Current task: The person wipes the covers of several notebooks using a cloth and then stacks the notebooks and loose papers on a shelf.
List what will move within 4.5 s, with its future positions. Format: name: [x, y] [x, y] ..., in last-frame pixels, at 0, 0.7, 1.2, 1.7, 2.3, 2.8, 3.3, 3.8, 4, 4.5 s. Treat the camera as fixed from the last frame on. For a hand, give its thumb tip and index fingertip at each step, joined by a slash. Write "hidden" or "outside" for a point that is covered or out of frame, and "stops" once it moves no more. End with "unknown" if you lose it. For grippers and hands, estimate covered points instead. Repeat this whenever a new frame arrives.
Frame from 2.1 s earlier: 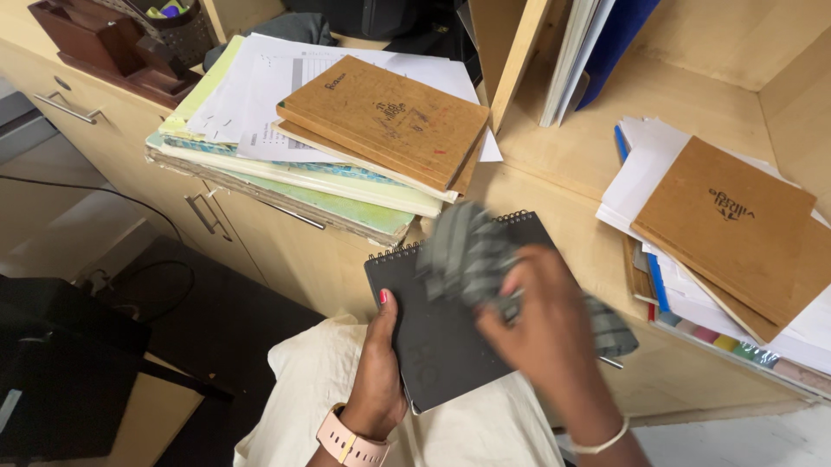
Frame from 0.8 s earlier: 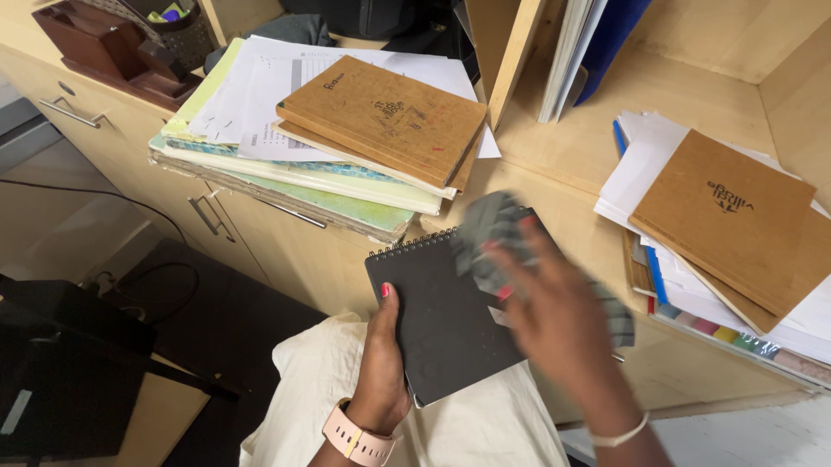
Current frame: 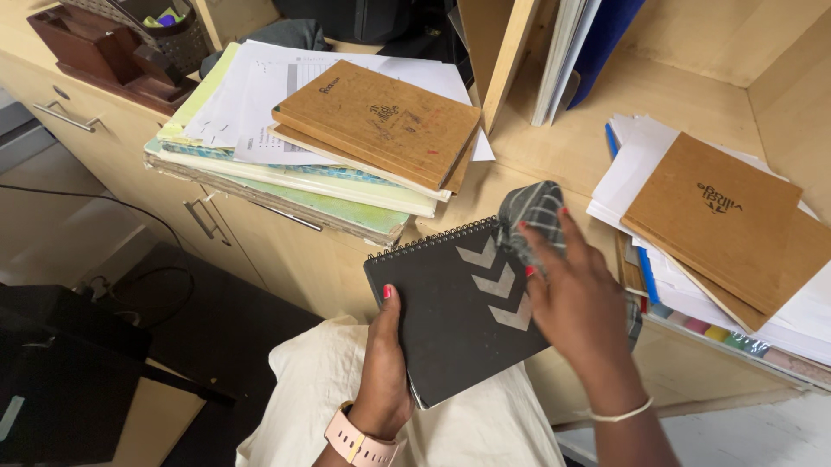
black spiral notebook: [478, 305] [474, 305] [476, 306] [479, 295] [498, 289] [476, 315] [476, 313] stops
grey checked cloth: [552, 246] [544, 249] [542, 244] [482, 284] [556, 396] [451, 321] [473, 296] [532, 256] [449, 307] [470, 291]
left hand: [389, 289]/[429, 282] [387, 291]/[429, 286] [385, 293]/[428, 286] [373, 285]/[420, 271] [426, 344]/[439, 315] [390, 335]/[426, 323] [377, 316]/[432, 305] [377, 320]/[424, 305] [376, 318]/[430, 309] [372, 312]/[420, 300]
right hand: [533, 279]/[525, 225] [525, 281]/[512, 228] [525, 277]/[507, 224] [477, 368]/[456, 304] [636, 303]/[627, 278] [444, 395]/[435, 338] [460, 357]/[438, 314] [516, 306]/[501, 256] [441, 363]/[415, 324] [456, 351]/[434, 309]

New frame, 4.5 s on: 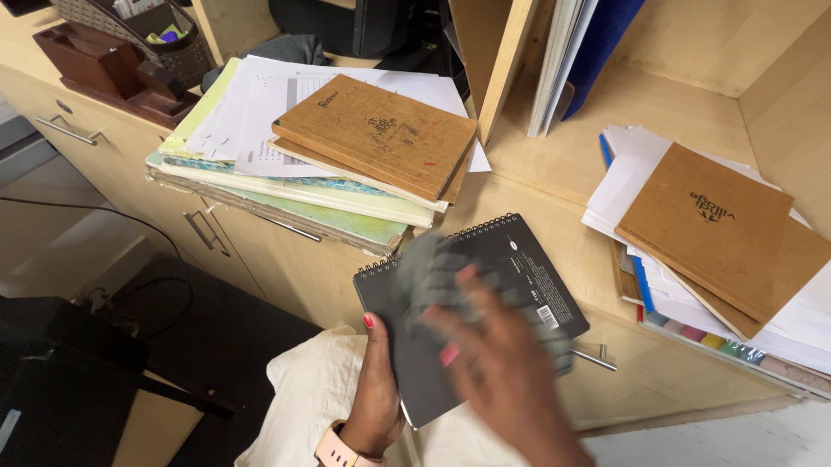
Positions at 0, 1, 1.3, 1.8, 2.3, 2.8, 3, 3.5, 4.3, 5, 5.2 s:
black spiral notebook: [470, 315] [484, 286] [483, 284] [486, 283] [487, 281] [486, 280] [488, 280] [485, 280] [486, 278] [573, 235] [524, 250]
grey checked cloth: [465, 298] [537, 258] [502, 273] [482, 282] [476, 287] [543, 259] [472, 280] [543, 259] [521, 265] [563, 371] [548, 376]
left hand: [369, 319]/[417, 307] [403, 261]/[432, 254] [395, 255]/[426, 250] [396, 254]/[426, 248] [398, 251]/[430, 249] [397, 251]/[429, 247] [396, 251]/[429, 246] [396, 249]/[424, 246] [396, 249]/[424, 246] [463, 298]/[472, 276] [420, 290]/[447, 273]
right hand: [452, 358]/[430, 316] [513, 296]/[514, 257] [494, 321]/[483, 285] [465, 325]/[461, 294] [451, 331]/[447, 300] [521, 290]/[524, 260] [456, 329]/[448, 295] [525, 299]/[520, 267] [483, 325]/[491, 276] [602, 292]/[633, 261] [600, 287]/[606, 249]

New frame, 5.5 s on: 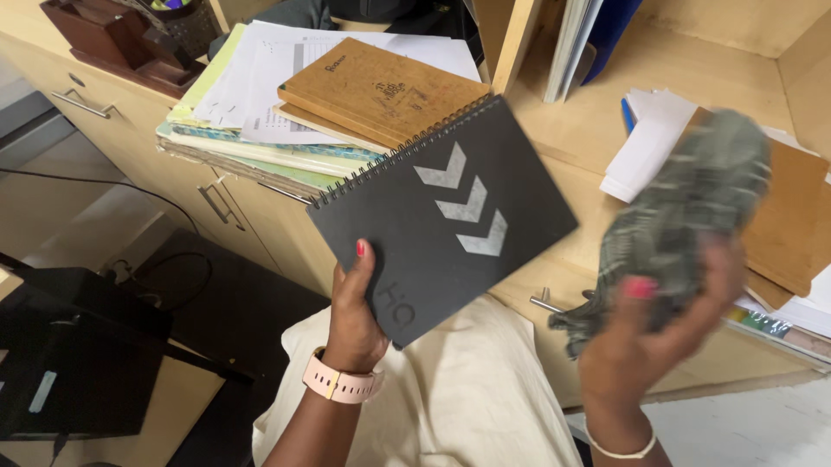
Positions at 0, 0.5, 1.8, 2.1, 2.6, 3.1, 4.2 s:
black spiral notebook: [444, 218] [454, 243] [772, 203] [764, 201] stops
grey checked cloth: [675, 214] [522, 189] [536, 209] [549, 221] stops
thick brown notebook with handwritten name: [386, 93] [386, 93] [386, 93] [386, 93] [386, 93] [387, 106] [384, 115]
left hand: [363, 244]/[388, 222] [385, 256]/[405, 246] [759, 229]/[704, 189] [609, 169]/[597, 140] [454, 188]/[423, 127] [450, 182]/[439, 140] [432, 161]/[408, 144]
right hand: [621, 270]/[682, 236] [505, 240]/[506, 189] [508, 252]/[516, 204] [509, 245]/[524, 200] stops

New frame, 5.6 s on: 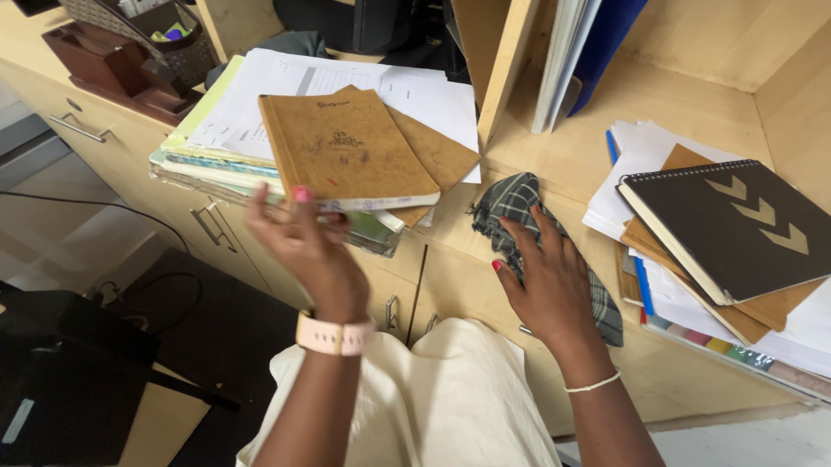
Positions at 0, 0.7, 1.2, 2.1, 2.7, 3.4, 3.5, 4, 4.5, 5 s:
grey checked cloth: [535, 243] [527, 242] [644, 210] [471, 257] [464, 260] [470, 260] [502, 238] [467, 260] [473, 249] [498, 223]
thick brown notebook with handwritten name: [344, 148] [317, 157] [468, 222] [485, 260] [484, 259] [484, 257] [484, 257] [483, 254] [482, 262] [482, 265]
left hand: [305, 191]/[276, 180] [322, 193]/[321, 181] [400, 241]/[428, 240] [419, 266]/[453, 270] [424, 267]/[453, 274] [423, 266]/[454, 267] [424, 270]/[450, 264] [424, 268]/[452, 267] [426, 274]/[451, 275] [431, 281]/[456, 284]
right hand: [499, 267]/[509, 217] [521, 261]/[519, 220] [603, 272]/[643, 231] [473, 311]/[443, 281] [493, 319]/[452, 286] [500, 310]/[466, 279] [515, 288]/[492, 253] [490, 315]/[458, 283] [491, 301]/[458, 264] [505, 279]/[474, 239]

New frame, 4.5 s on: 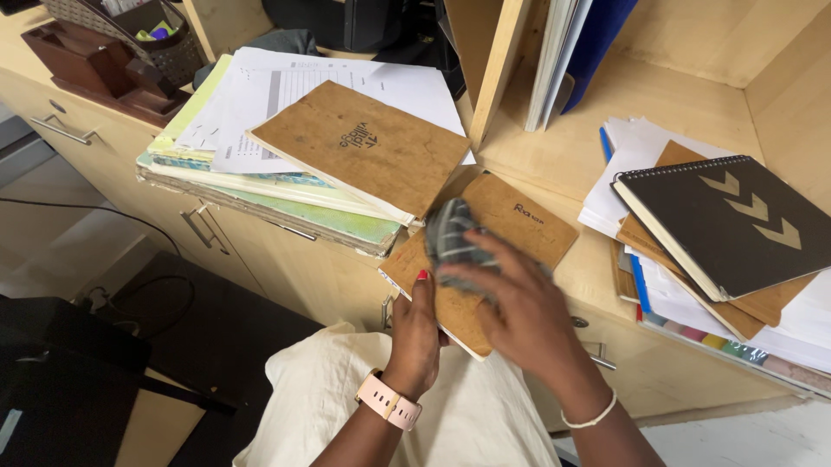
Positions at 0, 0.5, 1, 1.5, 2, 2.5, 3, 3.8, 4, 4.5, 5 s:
grey checked cloth: [470, 249] [494, 223] [590, 254] [493, 247] [480, 262] [510, 229] [518, 217] [513, 219] [461, 267] [512, 228] [504, 213]
thick brown notebook with handwritten name: [478, 262] [479, 264] [486, 268] [492, 274] [487, 273] stops
left hand: [422, 275]/[447, 276] [427, 283]/[452, 285] [477, 315]/[478, 315] [461, 329]/[408, 283] [455, 311]/[463, 292] [458, 314]/[463, 295] stops
right hand: [489, 301]/[455, 265] [502, 279]/[470, 239] [610, 316]/[615, 283] [509, 299]/[486, 254] [496, 324]/[461, 283] [528, 289]/[492, 244] [538, 267]/[512, 226] [528, 272]/[502, 230] [489, 325]/[445, 298] [531, 279]/[503, 240] [528, 263]/[497, 228]

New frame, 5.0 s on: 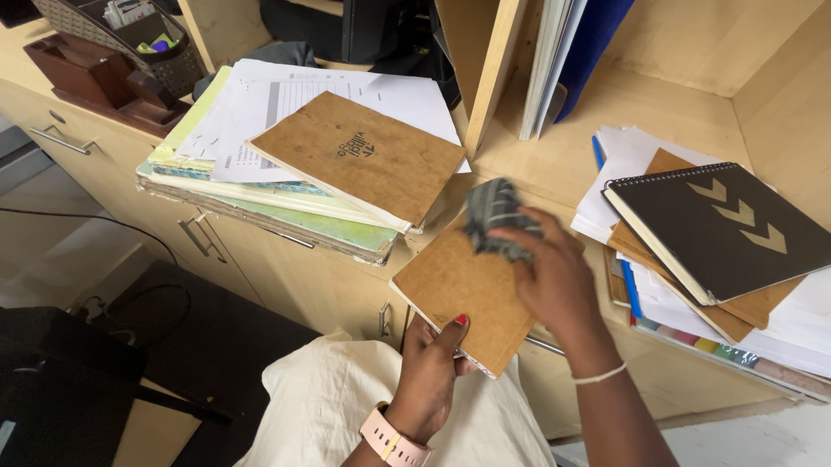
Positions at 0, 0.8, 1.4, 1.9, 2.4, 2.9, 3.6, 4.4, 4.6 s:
grey checked cloth: [501, 221] [553, 248] [631, 312] [459, 256] [524, 210] [531, 220] [548, 245] stops
thick brown notebook with handwritten name: [484, 276] [494, 272] [510, 248] [460, 253] [372, 221] [440, 249] [714, 220] [727, 222] [727, 222]
brown notebook with logo: [360, 154] [360, 154] [360, 154] [360, 154] [360, 154] [360, 154] [360, 154] [387, 197] [424, 232]
left hand: [462, 319]/[463, 299] [440, 296]/[467, 274] [414, 290]/[432, 263] [396, 284]/[421, 282] [295, 277]/[331, 247] [345, 272]/[383, 246] [417, 269]/[411, 226] [364, 264]/[352, 225] [368, 281]/[377, 235]
right hand: [525, 270]/[494, 235] [540, 315]/[557, 284] [649, 279]/[688, 241] [483, 312]/[456, 302] [533, 253]/[516, 213] [502, 298]/[482, 264] [697, 265]/[707, 224] [524, 291]/[544, 224] [516, 267]/[527, 228]

